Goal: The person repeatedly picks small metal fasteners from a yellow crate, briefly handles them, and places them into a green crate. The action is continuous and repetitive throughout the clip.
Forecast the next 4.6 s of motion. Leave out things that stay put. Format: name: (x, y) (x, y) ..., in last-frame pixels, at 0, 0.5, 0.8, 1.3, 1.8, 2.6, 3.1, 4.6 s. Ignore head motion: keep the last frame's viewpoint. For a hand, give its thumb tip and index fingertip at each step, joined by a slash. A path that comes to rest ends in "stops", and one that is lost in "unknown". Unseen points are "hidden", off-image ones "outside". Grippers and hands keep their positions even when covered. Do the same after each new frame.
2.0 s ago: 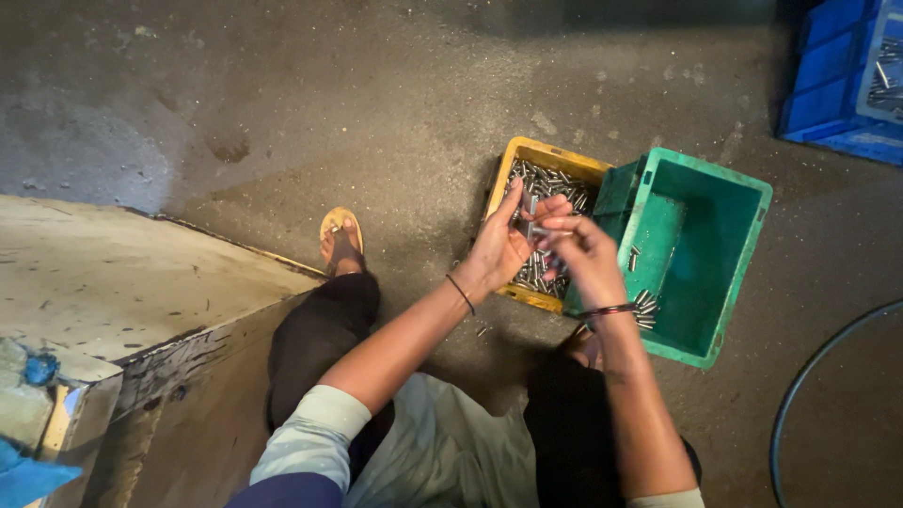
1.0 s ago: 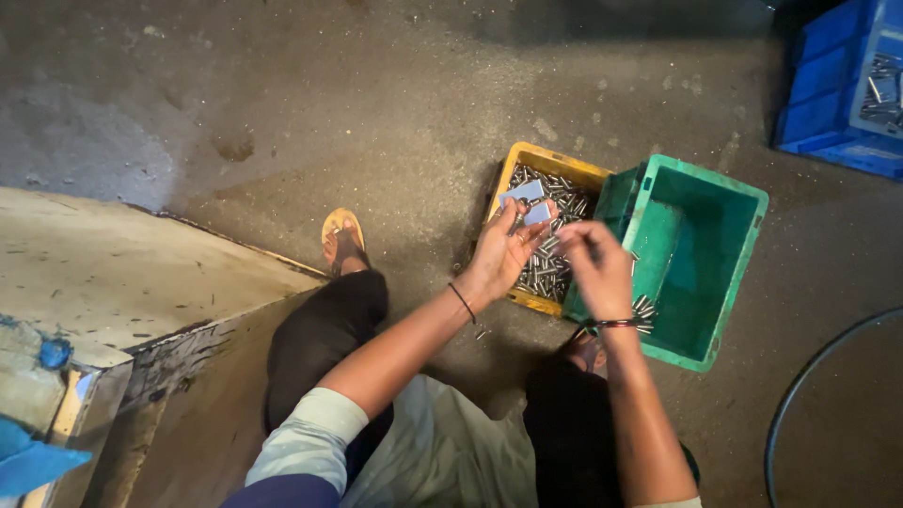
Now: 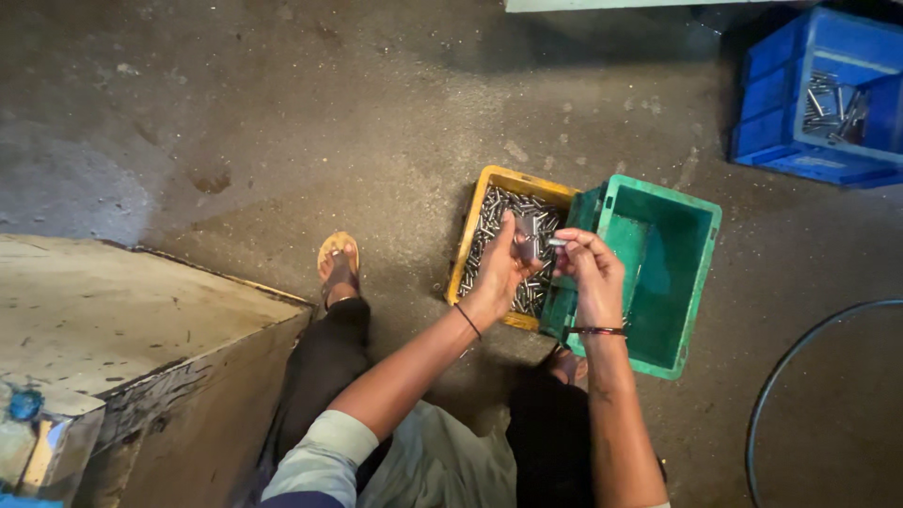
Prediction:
flat slotted metal gauge: (528, 237) (534, 249) (522, 237) (523, 249) (522, 250) (524, 252) (530, 254) (549, 246)
small steel pin: (557, 243) (537, 250) hidden hidden hidden hidden hidden hidden
left hand: (505, 215)/(522, 239) (517, 221)/(543, 241) (502, 212)/(518, 236) (507, 222)/(521, 243) (510, 226)/(519, 251) (512, 228)/(524, 248) (517, 227)/(526, 251) (525, 237)/(543, 248)
right hand: (571, 244)/(559, 237) (551, 248)/(545, 239) (582, 253)/(579, 241) (582, 271)/(599, 234) (560, 296)/(568, 269) (569, 323)/(569, 291) (570, 291)/(588, 283) (673, 262)/(663, 263)

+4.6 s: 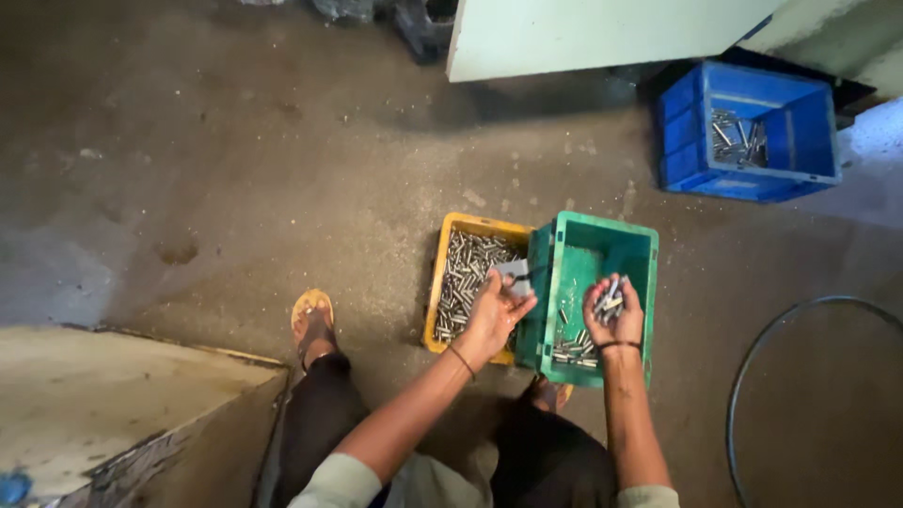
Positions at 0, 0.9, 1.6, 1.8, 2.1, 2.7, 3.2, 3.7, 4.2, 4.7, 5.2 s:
flat slotted metal gauge: (514, 277) (491, 253) (510, 280) (511, 282) (509, 276) (498, 269) (505, 277) (491, 267) (500, 274) (507, 279) (505, 280)
handful of steel pins: (608, 301) (498, 291) (494, 312) (493, 315) (494, 307) (491, 301) (493, 307) (488, 298) (487, 302) stops
left hand: (490, 271)/(508, 279) (475, 262)/(493, 269) (490, 263)/(509, 283) (492, 263)/(512, 281) (487, 260)/(503, 280) (478, 257)/(498, 277) (487, 257)/(514, 276) (472, 251)/(492, 268) (478, 253)/(493, 273) (487, 258)/(502, 281) (487, 255)/(505, 278)
right hand: (626, 279)/(617, 281) (536, 277)/(527, 272) (527, 288)/(521, 278) (525, 285)/(518, 277) (543, 276)/(532, 277) (520, 288)/(514, 282) (523, 282)/(516, 274) (509, 297)/(512, 287) (528, 280)/(517, 277) (520, 285)/(517, 278) (525, 287)/(519, 278)

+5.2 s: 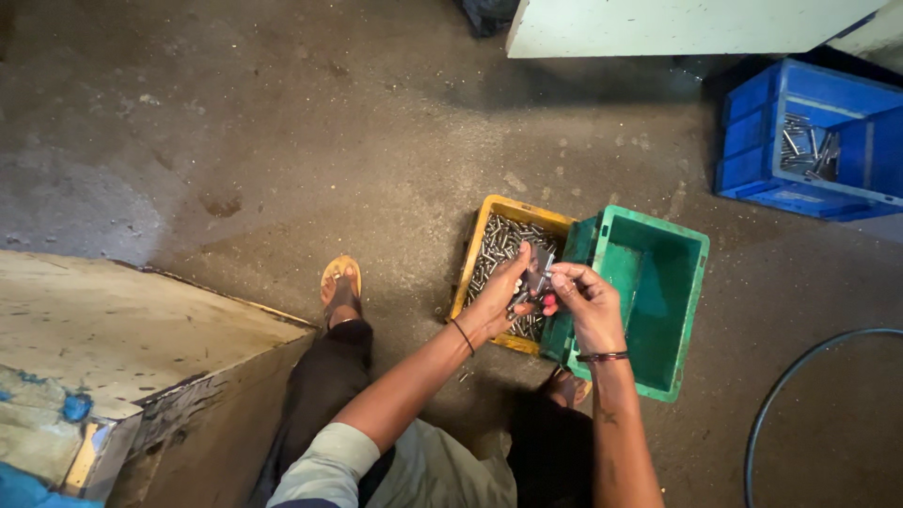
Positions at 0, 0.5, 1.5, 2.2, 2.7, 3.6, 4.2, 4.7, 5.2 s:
flat slotted metal gauge: (539, 270) (530, 252) (532, 268) (510, 246) (512, 254) (514, 253) (515, 255) (526, 271) (514, 258)
handful of steel pins: (519, 295) (514, 280) (515, 285) (506, 279) (508, 279) (512, 278) (509, 281) (514, 291) (510, 284)
left hand: (523, 242)/(539, 267) (511, 232)/(525, 255) (515, 236)/(532, 263) (490, 232)/(506, 253) (495, 233)/(512, 260) (495, 237)/(525, 261) (495, 235)/(513, 254) (514, 247)/(535, 267) (500, 230)/(523, 257)
right hand: (559, 279)/(553, 270) (566, 274)/(555, 277) (554, 276)/(558, 273) (541, 278)/(548, 271) (545, 275)/(536, 265) (527, 281)/(540, 272) (543, 272)/(534, 269) (535, 274)/(531, 268) (520, 285)/(532, 264)

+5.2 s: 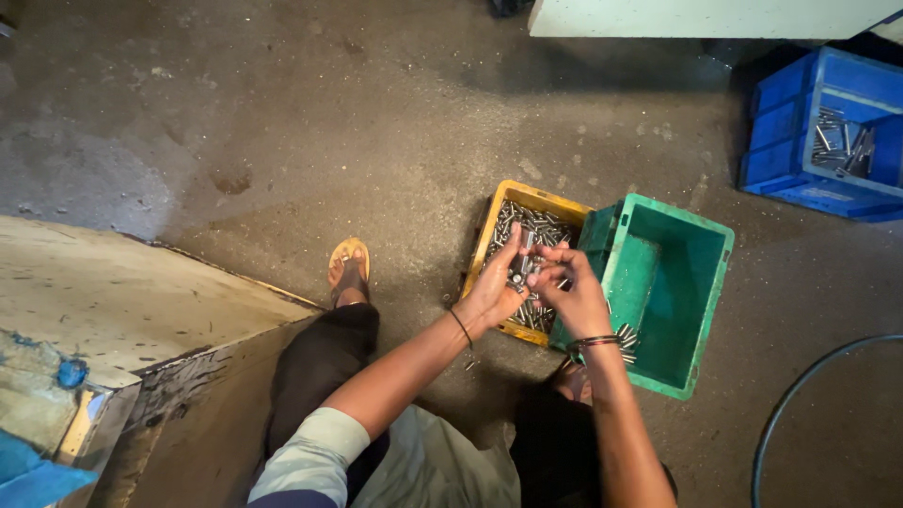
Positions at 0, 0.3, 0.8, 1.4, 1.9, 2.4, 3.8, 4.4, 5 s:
left hand: (513, 218)/(535, 246) (517, 224)/(537, 243) (518, 227)/(547, 243) (506, 222)/(551, 242) (521, 227)/(557, 250) (525, 230)/(558, 249) (523, 227)/(563, 238) (527, 227)/(567, 244) (514, 217)/(553, 230)
right hand: (531, 276)/(544, 255) (557, 268)/(557, 255) (572, 259)/(563, 257) (528, 276)/(543, 271) (553, 265)/(546, 255) (567, 257)/(554, 254) (548, 263)/(555, 258) (556, 267)/(555, 256) (580, 263)/(575, 259)

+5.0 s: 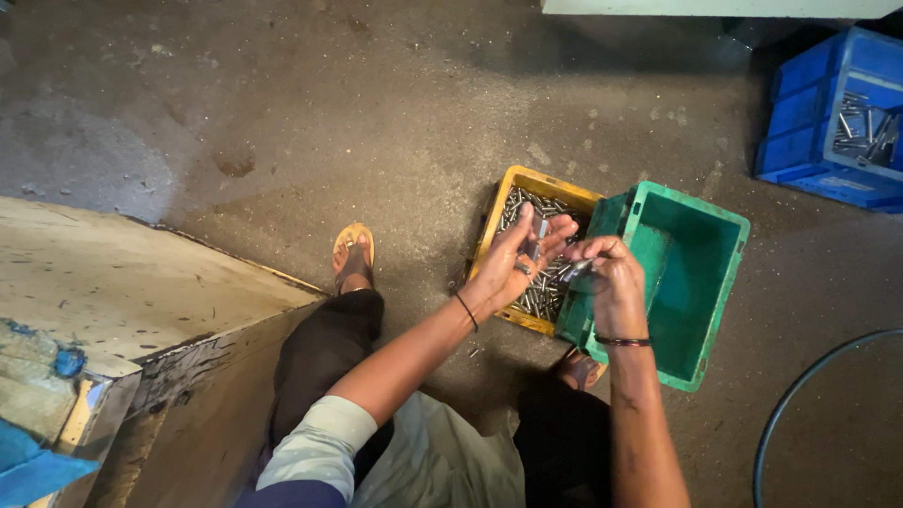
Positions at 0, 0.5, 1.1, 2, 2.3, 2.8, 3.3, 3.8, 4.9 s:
flat slotted metal gauge: (535, 236) (542, 247) (540, 241) (543, 253) (542, 243) (533, 238) (542, 251) (533, 236) (545, 250)
left hand: (521, 206)/(562, 219) (530, 213)/(572, 226) (525, 208)/(566, 224) (538, 218)/(574, 239) (528, 208)/(570, 229) (515, 211)/(548, 231) (526, 215)/(562, 241) (518, 211)/(533, 230) (538, 254)/(544, 251)
right hand: (589, 254)/(584, 250) (546, 267)/(547, 257) (573, 258)/(562, 254) (556, 257)/(554, 248) (566, 255)/(561, 252) (559, 263)/(551, 249) (564, 259)/(558, 249) (572, 265)/(583, 245) (581, 306)/(598, 273)

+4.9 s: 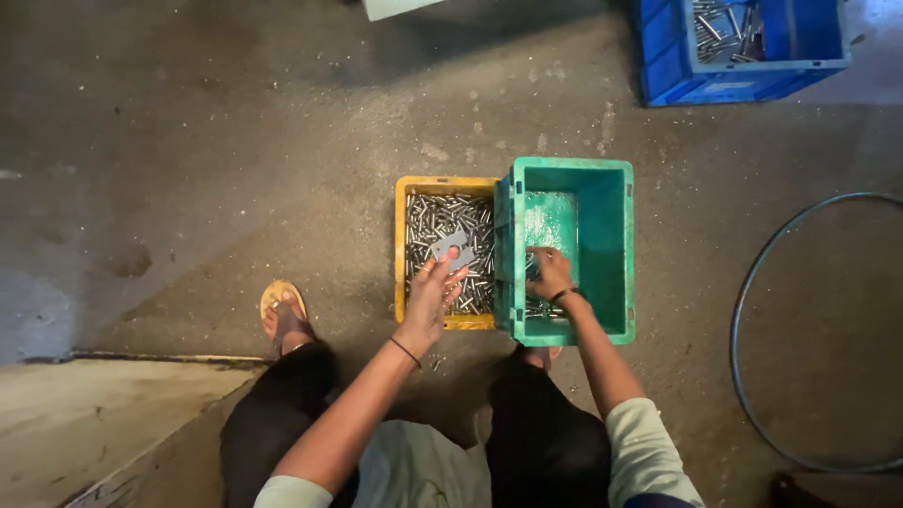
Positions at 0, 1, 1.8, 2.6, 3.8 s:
flat slotted metal gauge: (453, 251) (451, 248) (452, 250) (448, 247) (443, 234)
handful of steel pins: hidden hidden hidden (573, 255) (440, 271)
left hand: (446, 258)/(454, 251) (443, 256)/(452, 250) (441, 257)/(455, 252) (438, 255)/(450, 250) (429, 240)/(444, 240)
right hand: (521, 283)/(527, 246) (520, 291)/(517, 269) (529, 291)/(529, 272) (585, 232)/(577, 231) (462, 263)/(457, 258)

